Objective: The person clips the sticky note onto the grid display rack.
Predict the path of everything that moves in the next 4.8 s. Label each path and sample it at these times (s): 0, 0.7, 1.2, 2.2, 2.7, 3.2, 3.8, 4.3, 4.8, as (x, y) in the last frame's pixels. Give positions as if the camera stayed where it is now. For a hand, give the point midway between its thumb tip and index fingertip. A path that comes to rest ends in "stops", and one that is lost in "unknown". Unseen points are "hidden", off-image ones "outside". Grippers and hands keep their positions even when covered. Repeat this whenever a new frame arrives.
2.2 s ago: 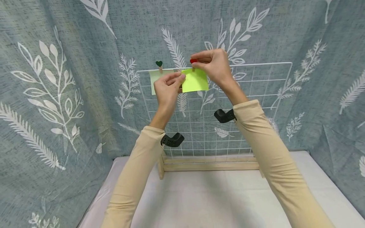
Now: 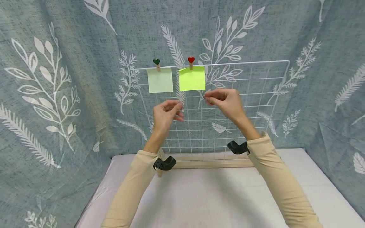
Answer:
left hand: (176, 104) (175, 119) (173, 130) (164, 151) (159, 161) (159, 169) (130, 174) (119, 183) (122, 188)
right hand: (198, 98) (201, 117) (208, 128) (232, 144) (248, 158) (265, 171) (277, 185) (274, 186) unknown

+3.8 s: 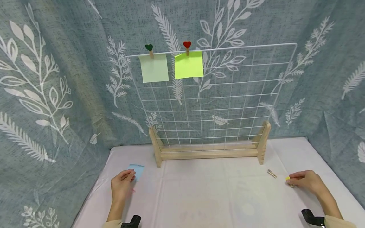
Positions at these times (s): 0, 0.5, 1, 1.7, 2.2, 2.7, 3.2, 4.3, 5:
pink sticky note: (122, 193) (122, 193) (126, 195) (137, 182) (138, 179) (143, 180) (151, 181) (170, 174) (173, 166)
yellow heart clothespin: (289, 181) (287, 181) (289, 182) (290, 182) (291, 181) (290, 174) (287, 170) (266, 160) (266, 149)
left hand: (128, 169) (118, 178) (120, 183) (125, 179) (129, 175) (132, 173) (136, 172) (156, 163) (157, 156)

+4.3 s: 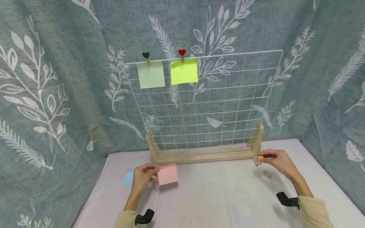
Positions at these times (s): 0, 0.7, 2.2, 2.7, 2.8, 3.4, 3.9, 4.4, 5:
pink sticky note: (168, 174) (170, 167) (174, 155) (179, 149) (180, 148) (181, 145) (186, 142) (190, 133) (192, 127)
yellow heart clothespin: (260, 159) (259, 149) (250, 131) (249, 124) (250, 122) (245, 117) (244, 109) (245, 103) (240, 95)
left hand: (153, 166) (154, 158) (159, 146) (162, 142) (163, 140) (166, 135) (170, 130) (172, 124) (175, 116)
right hand: (248, 155) (247, 144) (239, 127) (237, 121) (237, 119) (234, 114) (234, 106) (235, 100) (229, 93)

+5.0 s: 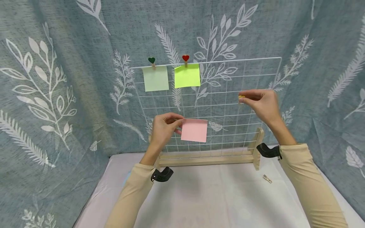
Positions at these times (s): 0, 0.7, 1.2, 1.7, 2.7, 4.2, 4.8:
pink sticky note: (194, 130) (204, 113) (208, 97) (211, 87) (222, 80) (221, 74) (220, 75)
yellow heart clothespin: (241, 99) (239, 86) (236, 80) (235, 73) (226, 55) (221, 58) (221, 58)
left hand: (178, 119) (186, 102) (189, 87) (191, 77) (201, 73) (202, 66) (202, 73)
right hand: (230, 97) (230, 83) (227, 78) (225, 70) (216, 53) (212, 56) (213, 56)

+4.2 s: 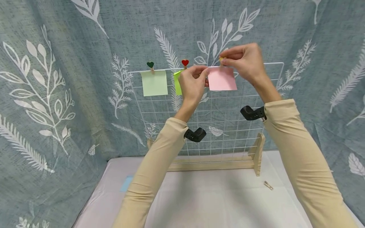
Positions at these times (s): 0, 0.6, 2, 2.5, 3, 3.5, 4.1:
left hand: (202, 70) (202, 77) (202, 101) (196, 116) (182, 132) (171, 140) (161, 149)
right hand: (212, 60) (213, 60) (220, 91) (224, 106) (227, 117) (231, 129) (243, 144)

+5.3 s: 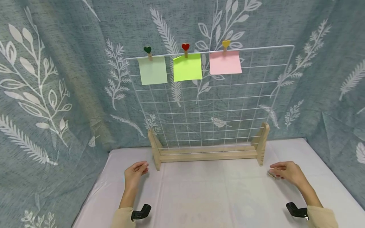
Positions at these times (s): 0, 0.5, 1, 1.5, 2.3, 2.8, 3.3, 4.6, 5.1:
light blue sticky note: (133, 176) (133, 176) (133, 176) (134, 175) (138, 172) (142, 172) (146, 173) (179, 173) (186, 167)
white heart clothespin: (272, 175) (272, 175) (272, 175) (268, 174) (271, 174) (272, 168) (271, 162) (278, 150) (275, 146)
left hand: (141, 160) (128, 165) (123, 168) (123, 167) (123, 169) (126, 167) (131, 165) (161, 161) (168, 156)
right hand: (261, 167) (260, 170) (261, 169) (256, 170) (260, 171) (260, 166) (258, 157) (261, 143) (260, 138)

